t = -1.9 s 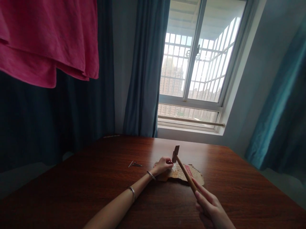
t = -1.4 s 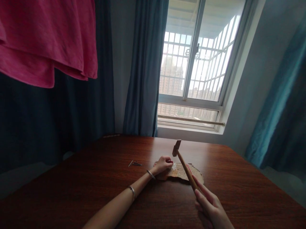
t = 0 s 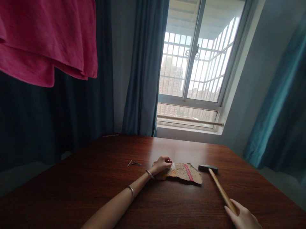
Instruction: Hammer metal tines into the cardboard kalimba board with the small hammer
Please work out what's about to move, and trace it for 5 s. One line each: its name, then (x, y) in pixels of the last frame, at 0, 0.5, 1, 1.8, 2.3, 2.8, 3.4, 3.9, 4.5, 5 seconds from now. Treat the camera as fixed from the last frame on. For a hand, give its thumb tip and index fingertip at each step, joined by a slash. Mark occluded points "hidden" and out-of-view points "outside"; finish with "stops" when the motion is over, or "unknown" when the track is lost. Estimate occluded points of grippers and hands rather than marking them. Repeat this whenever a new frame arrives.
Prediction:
thin metal tine: (130, 163) (130, 163) (130, 163) hidden hidden hidden (176, 158) (180, 158) (173, 163) (172, 164)
left hand: (172, 164)/(172, 164) (172, 164)/(172, 164) (171, 164)/(172, 164) (158, 148)/(157, 150) (135, 163)/(132, 158) (136, 159)/(134, 156) (176, 160)/(175, 161) (178, 158)/(178, 160) (168, 151)/(171, 152) (172, 155)/(172, 155)
right hand: (228, 205)/(229, 202) (228, 205)/(228, 201) (225, 204)/(228, 196) (186, 165)/(181, 164) (186, 166)/(183, 166) (185, 165)/(183, 166) (180, 162)/(178, 162) (181, 161)/(179, 159) (175, 162)/(173, 163) (174, 164)/(172, 164)

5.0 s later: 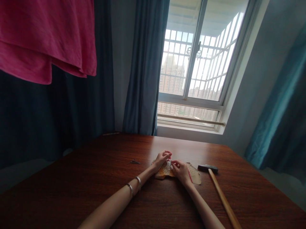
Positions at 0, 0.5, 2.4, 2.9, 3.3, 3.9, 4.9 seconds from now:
small wooden-handled hammer: (218, 187) (218, 187) hidden (186, 173) (185, 173) (184, 174) (185, 171)
left hand: (171, 154)/(171, 154) (173, 162)/(173, 161) stops

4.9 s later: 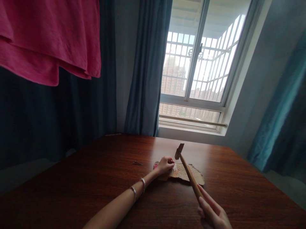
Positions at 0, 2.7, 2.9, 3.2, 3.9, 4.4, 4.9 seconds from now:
small wooden-handled hammer: (189, 173) hidden (219, 189) stops
left hand: (174, 164)/(175, 164) (174, 164)/(175, 164) (174, 164)/(175, 164) (174, 164)/(175, 164) (172, 156)/(172, 151) (136, 165)/(135, 160) (144, 160)/(139, 157)

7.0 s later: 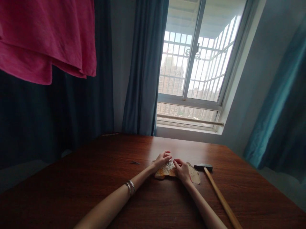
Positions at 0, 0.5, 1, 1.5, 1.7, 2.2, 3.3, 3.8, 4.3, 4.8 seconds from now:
small wooden-handled hammer: (214, 186) (214, 186) (214, 186) (214, 186) (214, 186) (211, 178) (182, 172) stops
left hand: (172, 156)/(171, 153) (173, 162)/(172, 159) (174, 162)/(173, 162) (172, 163)/(172, 163) stops
right hand: (175, 161)/(173, 161) (174, 163)/(171, 163) (174, 165)/(172, 166) (209, 179)/(210, 174) (223, 202)/(231, 196) (218, 193)/(217, 183) (189, 191)/(187, 178) (190, 193)/(187, 180) stops

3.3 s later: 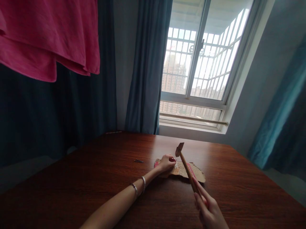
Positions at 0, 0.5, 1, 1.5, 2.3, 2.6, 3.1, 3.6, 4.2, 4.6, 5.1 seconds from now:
small wooden-handled hammer: (188, 172) (188, 173) (188, 174) (189, 173) (190, 174) (205, 178) (219, 184) stops
left hand: (175, 163)/(175, 163) (175, 163)/(175, 163) (175, 163)/(175, 163) (175, 162)/(175, 163) (175, 163)/(175, 163) (175, 163)/(175, 163) (175, 163)/(175, 163) (174, 163)/(175, 163) (175, 163)/(176, 163) (175, 157)/(175, 154) (146, 157)/(142, 159)
right hand: (195, 192)/(192, 179) (196, 194)/(193, 180) (196, 193)/(193, 180) (196, 193)/(194, 182) (199, 196)/(197, 184) (215, 203)/(218, 194) (231, 206)/(232, 202) (232, 203)/(231, 201) (195, 169)/(192, 164) (186, 164)/(183, 161) (187, 164)/(184, 162)

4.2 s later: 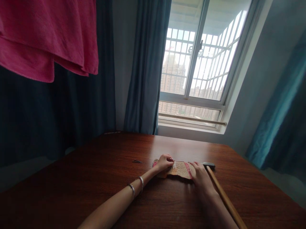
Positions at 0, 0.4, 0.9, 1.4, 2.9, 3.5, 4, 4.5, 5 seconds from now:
thin metal tine: hidden hidden hidden (140, 162) (177, 161) (181, 162) (176, 162) stops
left hand: (173, 163)/(174, 163) (174, 158)/(173, 154) (144, 157)/(140, 159) (138, 161)/(134, 164) (178, 161)/(176, 164) (168, 146)/(170, 150) (170, 149)/(172, 151) (174, 151)/(175, 154) (178, 160)/(177, 159)
right hand: (192, 169)/(190, 164) (184, 164)/(181, 161) (185, 164)/(182, 162) (185, 164)/(182, 162) (178, 164)/(176, 161) (182, 161)/(181, 161) (178, 160)/(176, 160) (178, 162)/(175, 161) (177, 163)/(175, 163)

